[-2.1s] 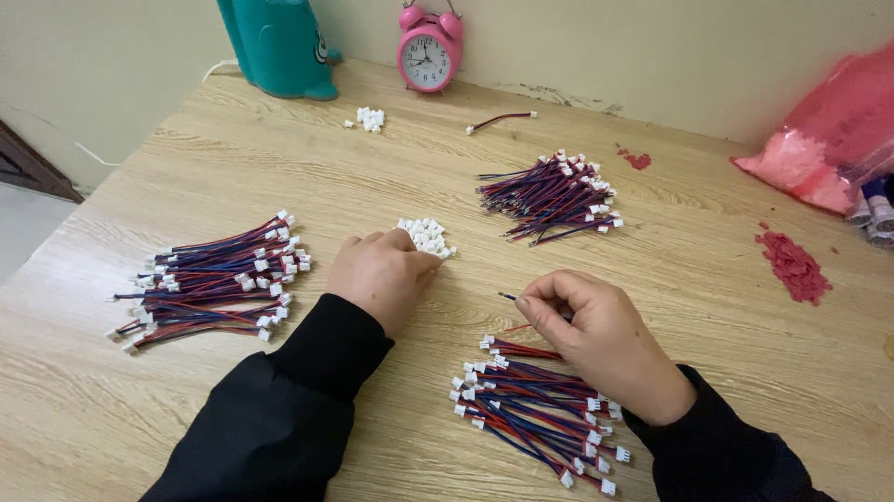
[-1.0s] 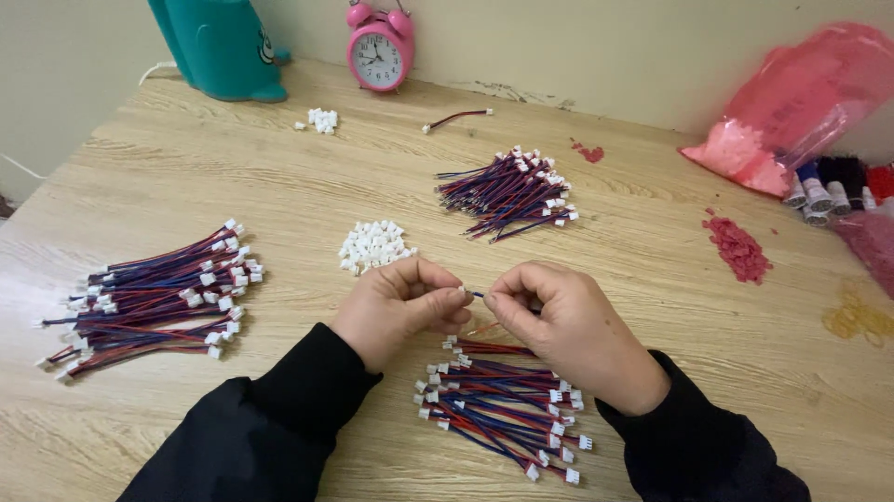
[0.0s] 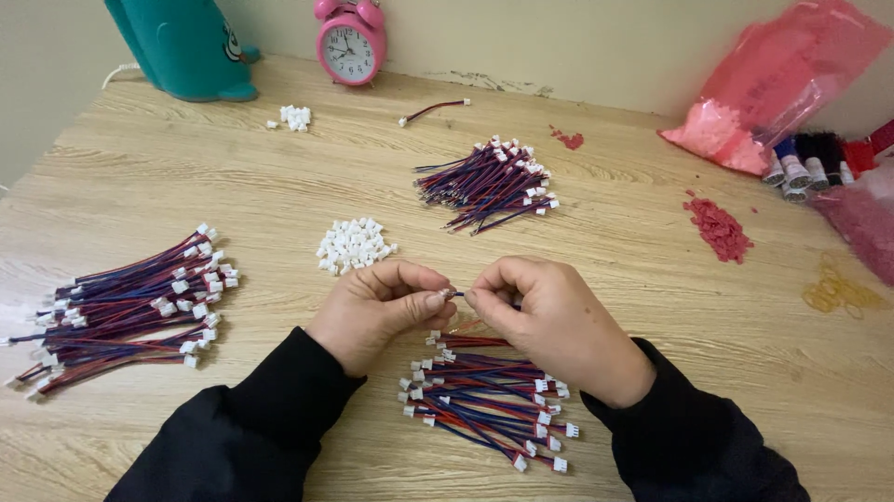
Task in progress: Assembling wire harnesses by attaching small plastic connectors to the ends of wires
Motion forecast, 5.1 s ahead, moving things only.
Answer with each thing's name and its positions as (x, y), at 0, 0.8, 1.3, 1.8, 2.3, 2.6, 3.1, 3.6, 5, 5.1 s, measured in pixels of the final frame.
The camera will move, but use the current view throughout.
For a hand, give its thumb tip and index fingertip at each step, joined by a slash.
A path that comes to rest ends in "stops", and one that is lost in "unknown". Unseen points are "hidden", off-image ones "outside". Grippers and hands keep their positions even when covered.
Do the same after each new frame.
red and blue wire pair: (483, 305) (486, 306) (487, 295) (484, 292) (485, 293) (486, 299) (498, 313) (506, 330) (468, 349) (468, 349)
small white plastic connector: (446, 293) (451, 295) (440, 283) (441, 287) (442, 287) (446, 290) hidden hidden (423, 355) (423, 355)
red and blue wire pair: hidden hidden hidden hidden hidden hidden hidden (509, 215) (463, 291) (461, 293)
left hand: (444, 301)/(443, 287) (449, 301)/(447, 291) (436, 284)/(441, 271) (435, 286)/(443, 278) (437, 287)/(444, 280) (441, 289)/(447, 283) (441, 310)/(458, 299) (477, 359)/(489, 348) (467, 302)/(476, 295) (466, 302)/(471, 308)
right hand: (472, 298)/(473, 302) (466, 296)/(470, 306) (458, 295)/(453, 296) (469, 290)/(478, 300) (471, 289)/(481, 303) (461, 288)/(471, 303) (552, 226)/(541, 220) (547, 202)/(544, 191) (480, 287)/(473, 260) (471, 294)/(467, 274)

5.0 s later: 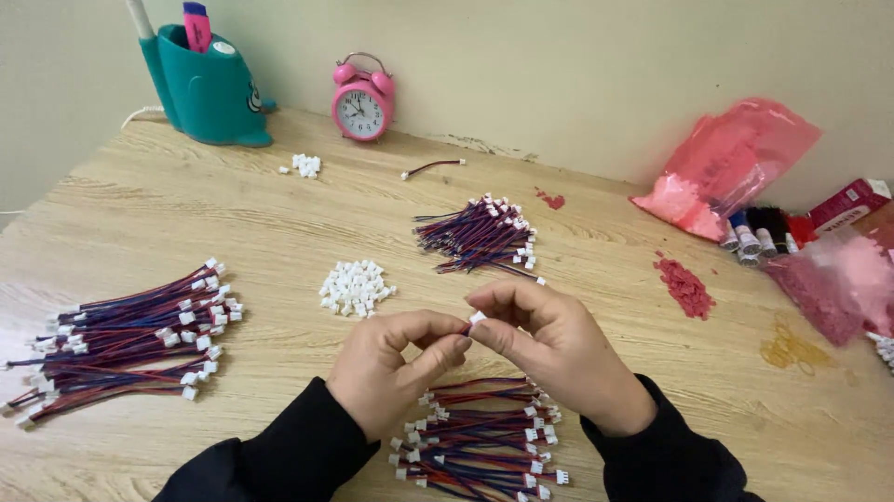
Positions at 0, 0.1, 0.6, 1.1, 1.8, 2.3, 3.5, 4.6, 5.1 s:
red and blue wire pair: (461, 332) (459, 334) (464, 302) (447, 336) (450, 326) (446, 320) (469, 338) stops
left hand: (464, 343)/(472, 337) (463, 343)/(467, 349) (414, 316)/(422, 316) (440, 341)/(442, 337) (434, 326)/(433, 322) (430, 316)/(435, 317) (391, 301)/(393, 280) (419, 328)/(423, 312) (421, 333)/(426, 319)
right hand: (478, 329)/(471, 304) (469, 335)/(465, 316) (509, 295)/(510, 282) (450, 338)/(445, 338) (467, 330)/(463, 333) (459, 320)/(454, 325) (455, 330)/(454, 333) (450, 334)/(452, 342) (453, 337)/(456, 345)

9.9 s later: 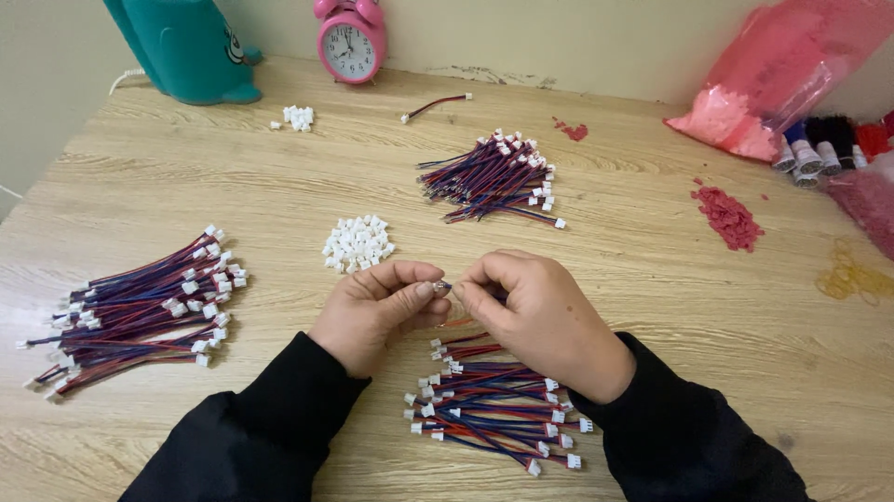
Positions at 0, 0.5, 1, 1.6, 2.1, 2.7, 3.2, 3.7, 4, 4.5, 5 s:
red and blue wire pair: (482, 296) (482, 298) (477, 285) (466, 291) (472, 287) (433, 277) (438, 269) (441, 273) (441, 278) (439, 279) (502, 319)
small white plastic connector: (439, 286) (449, 287) (439, 274) (438, 282) (443, 279) (419, 263) (423, 269) (429, 273) (432, 276) (430, 277) (460, 314)
left hand: (433, 288)/(438, 276) (439, 289)/(444, 276) (429, 280)/(436, 262) (435, 276)/(439, 274) (441, 270)/(444, 270) (412, 258)/(414, 240) (417, 265)/(420, 243) (422, 269)/(422, 247) (426, 273)/(426, 248) (422, 274)/(421, 252) (452, 310)/(467, 306)
right hand: (463, 287)/(464, 298) (462, 286)/(465, 298) (459, 282)/(461, 291) (446, 287)/(443, 296) (449, 283)/(447, 290) (428, 301)/(423, 301) (436, 278)/(440, 287) (441, 280)/(448, 287) (438, 283)/(444, 295) (433, 287)/(439, 291) (553, 228)/(554, 216)

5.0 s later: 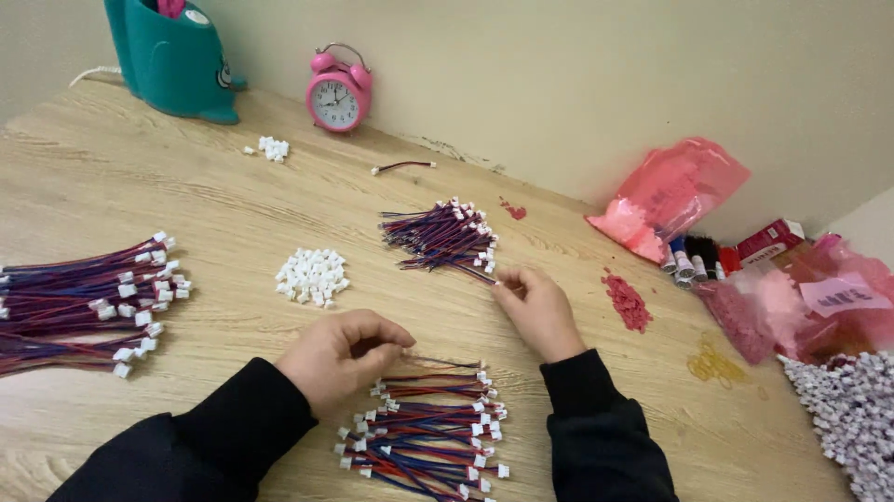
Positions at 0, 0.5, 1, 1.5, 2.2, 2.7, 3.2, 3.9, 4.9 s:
red and blue wire pair: (444, 363) (445, 364) (419, 367) stops
small white plastic connector: (405, 354) (393, 360) (381, 367) stops
red and blue wire pair: (471, 272) (502, 258) (503, 241) (407, 314) (420, 300) (412, 314) (402, 323) (408, 318) (406, 313)
red and blue wire pair: hidden (447, 276) (474, 294) (472, 291) (467, 285) stops
left hand: (397, 351)/(411, 349) (416, 373)/(422, 368) (392, 324)/(403, 309) (399, 317)/(411, 304) (366, 312)/(372, 315) (385, 313)/(388, 307) (390, 322)/(390, 319) (391, 319)/(392, 314) (388, 311)/(390, 311)
right hand: (493, 290)/(495, 280) (527, 256)/(529, 254) (516, 254)/(521, 245) (406, 329)/(403, 291) (447, 316)/(443, 268) (415, 321)/(408, 329) (399, 326)/(394, 331) (407, 318)/(400, 325) (405, 313)/(401, 329)

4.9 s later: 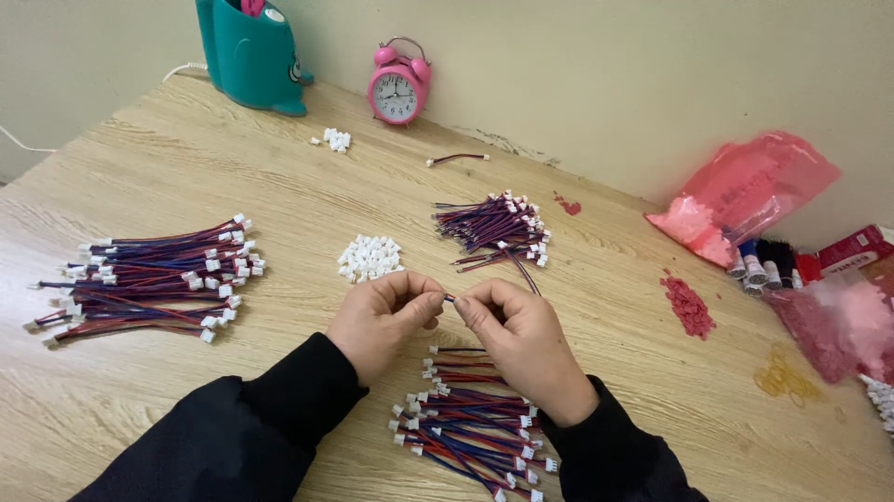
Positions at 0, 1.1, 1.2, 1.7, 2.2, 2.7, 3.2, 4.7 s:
red and blue wire pair: (457, 300) (456, 296) (457, 296) (456, 300) (456, 304) (467, 313) stops
left hand: (441, 296)/(442, 296) (449, 298)/(447, 296) (450, 299)/(448, 297) (445, 296)/(445, 294) (445, 299)/(448, 299) (408, 277)/(412, 259) (384, 293)/(388, 280) (431, 313)/(437, 298)

